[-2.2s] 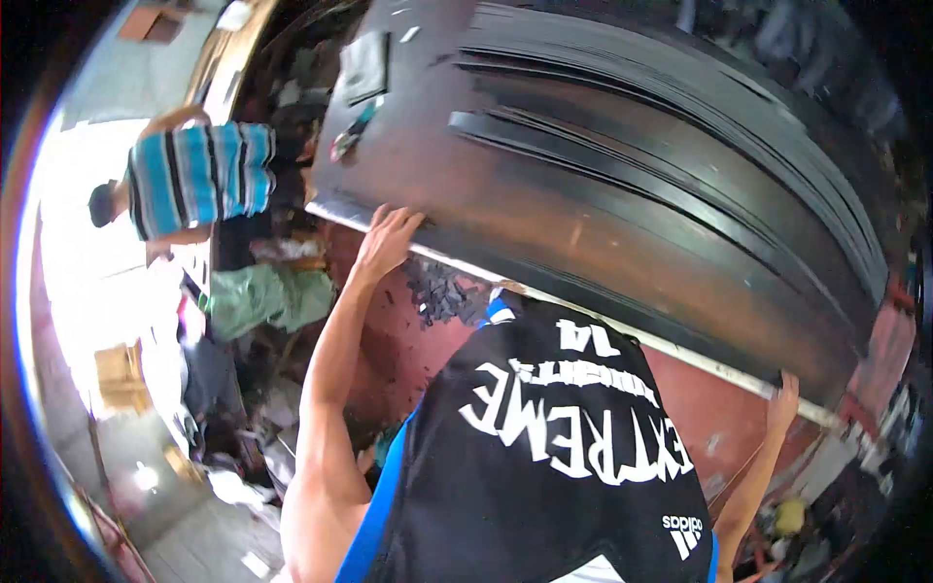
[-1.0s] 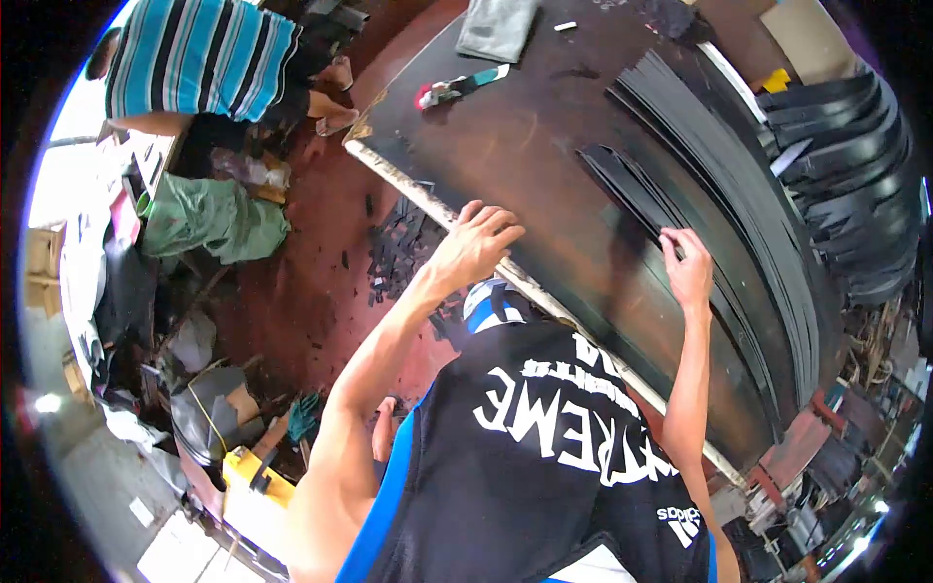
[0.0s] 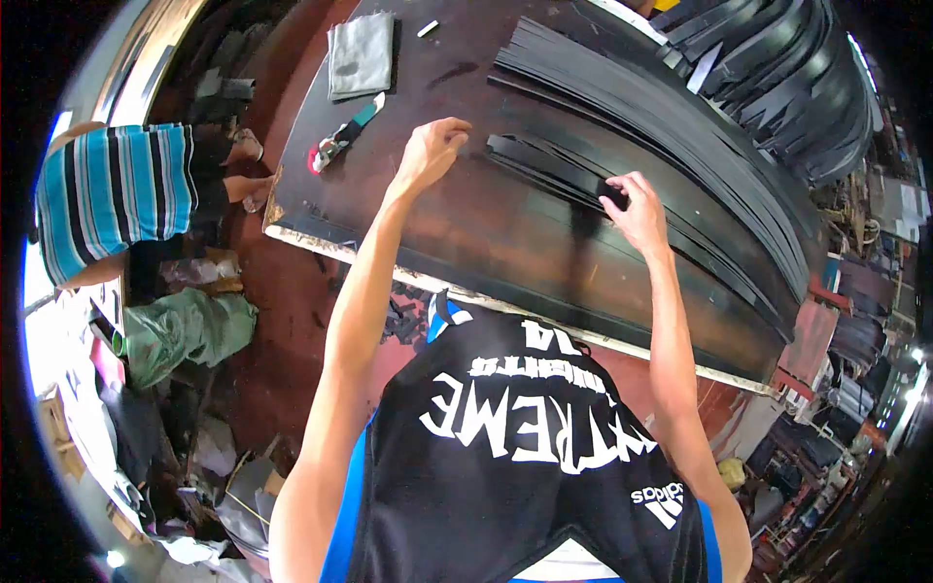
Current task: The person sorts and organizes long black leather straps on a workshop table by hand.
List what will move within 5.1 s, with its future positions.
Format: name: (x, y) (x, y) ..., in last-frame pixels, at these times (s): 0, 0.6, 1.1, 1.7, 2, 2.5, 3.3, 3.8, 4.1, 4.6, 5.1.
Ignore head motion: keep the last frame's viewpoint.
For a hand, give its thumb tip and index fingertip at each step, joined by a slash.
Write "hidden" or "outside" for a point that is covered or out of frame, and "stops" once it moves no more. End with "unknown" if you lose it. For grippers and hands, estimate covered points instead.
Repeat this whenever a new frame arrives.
long black leather strap: (620, 219) (614, 222) (617, 223) (603, 232) (639, 265) (696, 294) (697, 360) (697, 359) (680, 349) (562, 309) (524, 318)
left hand: (463, 135)/(464, 126) (479, 149)/(480, 143) (483, 145)/(487, 140) (481, 170)/(497, 162) (489, 178)/(503, 171) (333, 142)/(336, 136) (284, 204)/(287, 200) (319, 246)/(320, 243) (354, 257)/(345, 244) (333, 247)/(328, 228) (347, 287)/(347, 275)
right hand: (604, 200)/(612, 183) (632, 196)/(637, 179) (632, 191)/(638, 175) (621, 195)/(627, 178) (582, 250)/(589, 224) (700, 309)/(708, 298) (738, 381)/(741, 364) (740, 383)/(744, 365) (741, 381)/(747, 363) (749, 368)/(759, 349) (573, 332)/(580, 301)

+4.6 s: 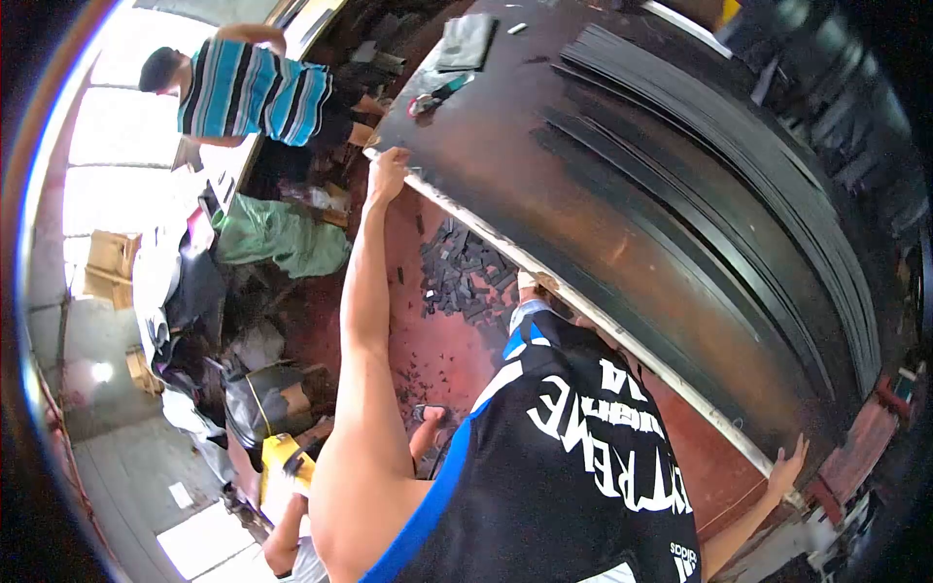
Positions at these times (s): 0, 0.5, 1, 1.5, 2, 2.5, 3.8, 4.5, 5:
narrow stack of black leather straps: (583, 283) (567, 266) (577, 265) (587, 286) (636, 332) (656, 346) (686, 372) stops
long black leather strap: (580, 280) (531, 255) (549, 253) (585, 279) (651, 335) (676, 349) hidden hidden hidden
long black leather strap marked XL: hidden hidden hidden hidden hidden (743, 257) (707, 382) (706, 382) (649, 334)
left hand: (404, 166)/(406, 153) (403, 197)/(406, 188) (489, 223)/(501, 213) (493, 221)/(505, 210) (635, 249)/(657, 230) (699, 239)/(718, 227) (445, 206)/(470, 184) (477, 241)/(497, 217) (489, 231)/(516, 212)
right hand: (783, 452)/(801, 432) (579, 297)/(593, 267) (589, 305)/(600, 279) (609, 319)/(622, 297) (621, 319)/(628, 307) (655, 343)/(667, 332) (772, 465)/(781, 446) stops

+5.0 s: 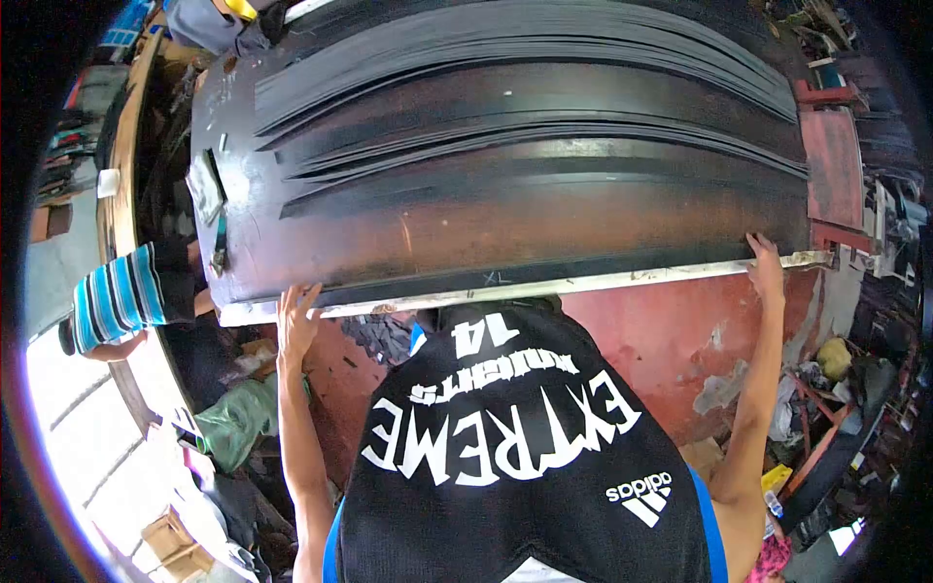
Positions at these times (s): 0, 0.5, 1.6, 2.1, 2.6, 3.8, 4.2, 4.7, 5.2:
narrow stack of black leather straps: (496, 281) (499, 282) (400, 282) (434, 266) (448, 258) (712, 251) (754, 265) (763, 248) (765, 244)
long black leather strap marked XL: (496, 275) (500, 278) (378, 293) (420, 276) (443, 268) hidden hidden hidden hidden
left hand: (318, 313)/(318, 284) (336, 305)/(338, 281) (288, 306)/(288, 289) (279, 312)/(276, 285) (272, 311)/(268, 286) (766, 256)/(774, 247) (767, 254)/(775, 248) stops
right hand: (750, 267)/(747, 235) (620, 275)/(612, 248) (540, 282)/(529, 257) (496, 286)/(492, 259) (469, 285)/(467, 262) (651, 389)/(650, 388) (643, 373)/(642, 369) (663, 371)/(658, 368) (671, 364)/(666, 362)

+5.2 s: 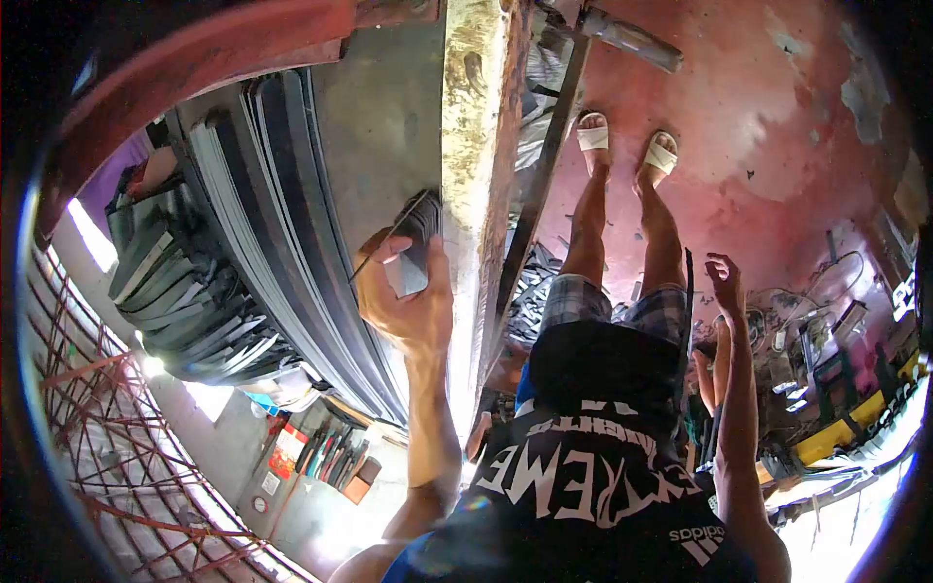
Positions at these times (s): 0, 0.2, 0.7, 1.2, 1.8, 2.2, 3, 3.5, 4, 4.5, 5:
narrow stack of black leather straps: (415, 267) (411, 268) (411, 259) (408, 256) (411, 258) (422, 253) (403, 251) (433, 341) (429, 316) (433, 310) (448, 330)
left hand: (432, 243)/(405, 243) (432, 242)/(404, 242) (433, 238)/(397, 231) (436, 223)/(391, 223) (434, 222)/(377, 213) (436, 221)/(374, 203) (427, 235)/(388, 233) (425, 226)/(397, 223) (430, 208)/(396, 206) (441, 205)/(373, 194) (438, 209)/(387, 191)
right hand: (708, 262)/(707, 255) (707, 261)/(706, 254) (706, 259)/(706, 251) (703, 259)/(703, 251) (703, 254)/(702, 248) (698, 254)/(697, 248) (711, 251)/(710, 243) (723, 248)/(723, 238) (731, 250)/(730, 239) (758, 249)/(758, 236) (756, 261)/(754, 237)

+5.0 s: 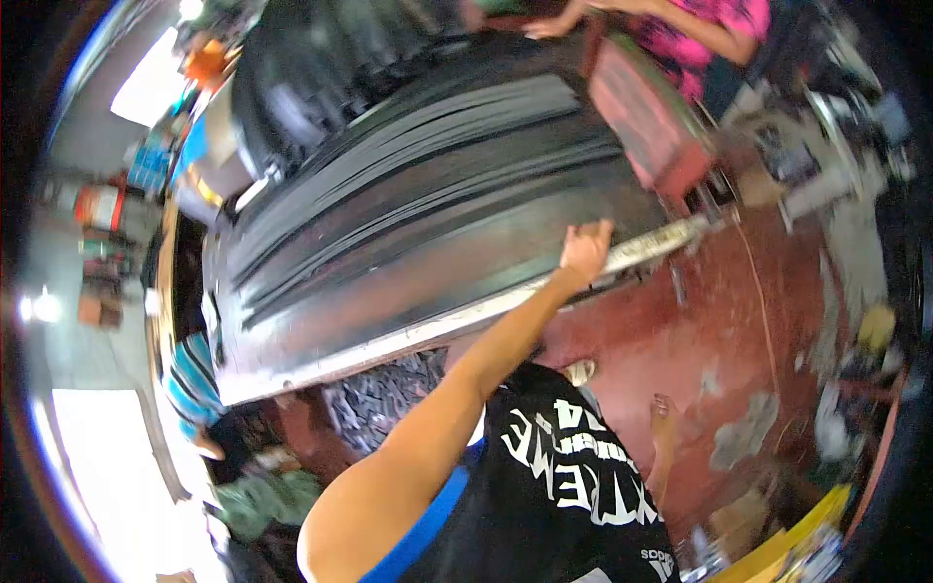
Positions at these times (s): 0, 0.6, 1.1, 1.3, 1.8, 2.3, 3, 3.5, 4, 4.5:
narrow stack of black leather straps: (445, 302) (316, 366) stops
wide bundle of black leather straps: (379, 150) (379, 150) (339, 189) (339, 197) (321, 203) stops
left hand: (604, 250)/(604, 225) (313, 256)/(309, 248) (288, 241)/(270, 224) (285, 239)/(273, 222) (251, 274)/(247, 260) stops
right hand: (652, 404)/(655, 395) (390, 211)/(391, 202) (314, 220)/(298, 193) (316, 216)/(301, 188) unknown

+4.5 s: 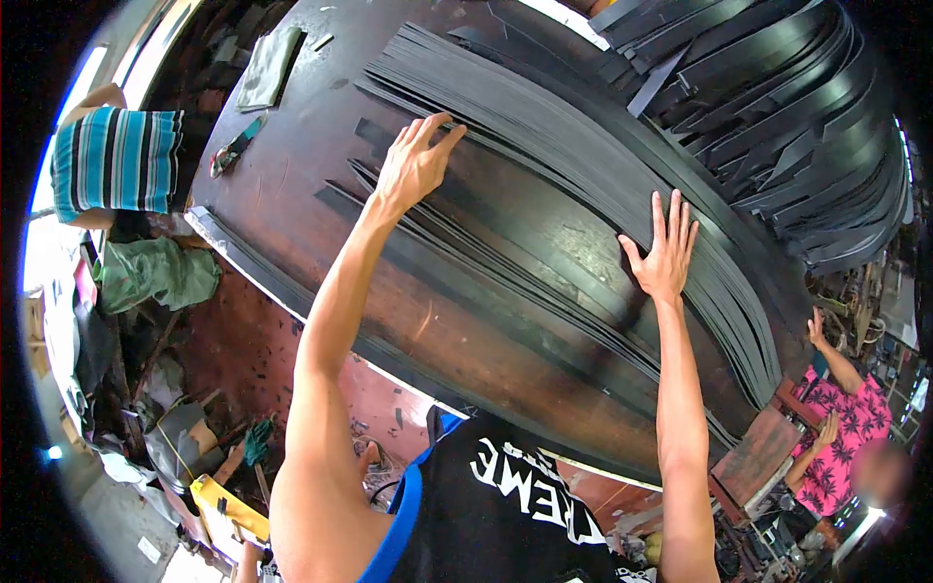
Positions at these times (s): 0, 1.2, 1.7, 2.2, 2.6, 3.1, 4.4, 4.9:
left hand: (445, 147)/(463, 125) (462, 142)/(475, 120) (470, 141)/(483, 115) (474, 143)/(484, 114) (475, 141)/(487, 108) (474, 142)/(491, 106) (477, 140)/(493, 99) (477, 141)/(500, 95)

